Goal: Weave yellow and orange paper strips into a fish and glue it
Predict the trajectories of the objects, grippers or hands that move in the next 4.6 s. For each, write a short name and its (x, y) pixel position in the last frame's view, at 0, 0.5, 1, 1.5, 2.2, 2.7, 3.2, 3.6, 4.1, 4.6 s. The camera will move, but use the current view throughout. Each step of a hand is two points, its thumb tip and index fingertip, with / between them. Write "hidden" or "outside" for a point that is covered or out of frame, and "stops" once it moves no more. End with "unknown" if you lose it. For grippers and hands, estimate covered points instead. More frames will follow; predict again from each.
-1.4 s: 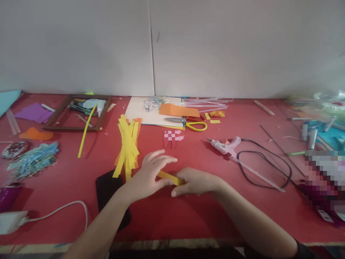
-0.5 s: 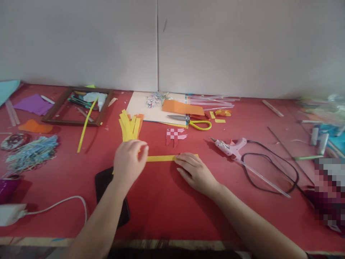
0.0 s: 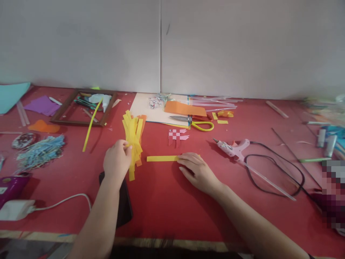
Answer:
yellow paper strip: hidden (130, 136) (135, 135) (175, 169) (174, 172) (173, 164) (172, 159) (173, 163) stops
left hand: (129, 147)/(127, 144) (129, 146)/(128, 149) (137, 143)/(137, 147) (167, 172)/(164, 177) (167, 173)/(167, 176) (161, 161)/(159, 160) (154, 153)/(148, 160) (154, 154)/(144, 157) (139, 147)/(134, 148) (136, 149)/(133, 150)
right hand: (182, 167)/(177, 162) (183, 167)/(176, 162) (182, 167)/(176, 162) (202, 162)/(200, 149) (188, 167)/(185, 162) (189, 165)/(184, 163) (191, 161)/(187, 162) (195, 162)/(197, 164) (187, 168)/(179, 166) (189, 164)/(181, 163)

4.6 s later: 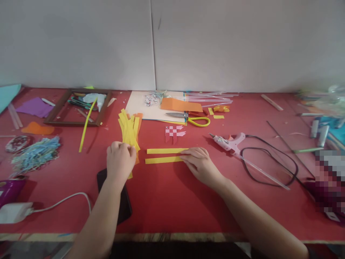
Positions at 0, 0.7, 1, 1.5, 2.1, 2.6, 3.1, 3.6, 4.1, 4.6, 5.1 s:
yellow paper strip: hidden (115, 131) (128, 132) (184, 167) (179, 170) (179, 170) (179, 170) (176, 171) (176, 167) stops
left hand: (132, 147)/(130, 149) (118, 143)/(116, 134) (128, 140)/(126, 139) (165, 168)/(171, 167) (157, 174)/(158, 163) (158, 173)/(156, 154) (157, 172)/(156, 156) (165, 183)/(161, 163) (167, 185)/(164, 164) (135, 128)/(120, 126) (129, 133)/(122, 127)
right hand: (186, 160)/(178, 159) (185, 160)/(178, 158) (184, 160)/(179, 158) (192, 159)/(186, 151) (199, 166)/(206, 154) (196, 164)/(191, 154) (201, 164)/(197, 159) (196, 185)/(190, 175) (195, 179)/(189, 173) (189, 167)/(184, 166) (163, 123)/(161, 123)

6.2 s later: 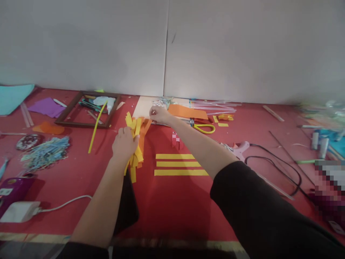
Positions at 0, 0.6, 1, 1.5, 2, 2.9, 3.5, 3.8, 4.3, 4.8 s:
pile of yellow paper strips: (134, 144) (134, 143) (135, 144) (137, 145) (139, 144) (139, 145) (140, 148) (133, 141) stops
bunch of orange paper strips: (144, 132) (143, 134) (143, 133) (143, 132) (143, 130) (139, 108) (154, 107) (158, 146) (159, 142) (117, 140)
left hand: (137, 135)/(131, 130) (137, 136)/(131, 129) (138, 136)/(132, 129) (138, 125)/(131, 115) (138, 124)/(130, 115) (139, 127)/(130, 118) (134, 119)/(151, 120) (167, 135)/(167, 139) (162, 142)/(163, 146) (124, 132)/(127, 137)
right hand: (148, 118)/(149, 115) (140, 119)/(143, 116) (139, 119)/(142, 118) (134, 120)/(134, 119) (137, 116)/(137, 115) (142, 86)/(142, 89) (155, 78)/(159, 82) (164, 116)/(167, 104) (179, 175)/(174, 163) (184, 175)/(179, 165)

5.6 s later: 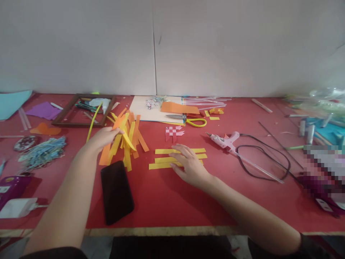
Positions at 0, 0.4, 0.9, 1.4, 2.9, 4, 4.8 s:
yellow paper strip: (180, 150) (180, 150) (180, 150) (180, 150) (181, 151) (179, 159) (180, 158)
yellow paper strip: (177, 159) (177, 159) (177, 159) (177, 159) (178, 158) (180, 166) (181, 163)
yellow paper strip: (175, 165) (175, 165) (175, 165) (175, 165) (175, 165) (175, 165) (180, 173)
pile of yellow paper strips: (124, 137) (124, 139) (127, 137) (130, 137) (132, 143) stops
bunch of orange paper strips: (109, 136) (109, 137) (109, 128) (114, 138) (146, 147) (141, 149) (141, 149)
right hand: (173, 162)/(169, 156) (174, 161)/(170, 155) (175, 161)/(171, 156) (174, 161)/(170, 156) (178, 163)/(171, 156) (197, 159)/(194, 159) (196, 167)/(192, 157)

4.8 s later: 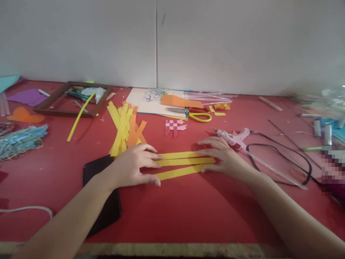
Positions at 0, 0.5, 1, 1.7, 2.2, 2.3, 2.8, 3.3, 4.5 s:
orange paper strip: hidden hidden hidden hidden hidden hidden (132, 135) (137, 145) (179, 120)
left hand: (160, 186)/(163, 169) (162, 177)/(163, 170) (153, 149)/(154, 141) (134, 140)/(134, 137) (131, 139)/(130, 133) (134, 140)/(130, 135) (131, 139)/(130, 135) (146, 129)/(139, 134) (155, 158)/(150, 159)
right hand: (200, 167)/(195, 155) (192, 173)/(187, 170) (191, 173)/(184, 171) (195, 166)/(190, 166) (197, 163)/(192, 163) (197, 162)/(192, 163) (198, 161)/(193, 162) (193, 155)/(187, 153) (166, 133)/(167, 130)

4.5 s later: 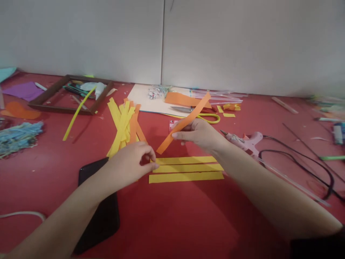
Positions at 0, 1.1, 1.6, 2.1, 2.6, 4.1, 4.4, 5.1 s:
yellow paper strip: (186, 160) (186, 160) (186, 160) (186, 160) (186, 160) (176, 162) (175, 161) (182, 159)
yellow paper strip: (188, 168) (188, 168) (186, 166) (185, 168) (185, 170) (182, 168) (180, 167) (186, 169)
orange paper strip: (186, 122) (174, 131) (169, 138) (161, 153) (160, 155) (158, 155) stops
left hand: (158, 163)/(152, 164) (160, 169)/(151, 169) (161, 170)/(153, 171) (160, 177)/(150, 168) (156, 183)/(149, 166) (154, 175)/(150, 166) (156, 177)/(152, 165) (156, 173)/(153, 163)
right hand: (170, 137)/(172, 132) (167, 148)/(164, 144) (165, 154)/(164, 151) (162, 155)/(164, 155) (163, 158)/(167, 157) (180, 166)/(180, 167) (176, 165)/(174, 169) (175, 176)/(164, 175)

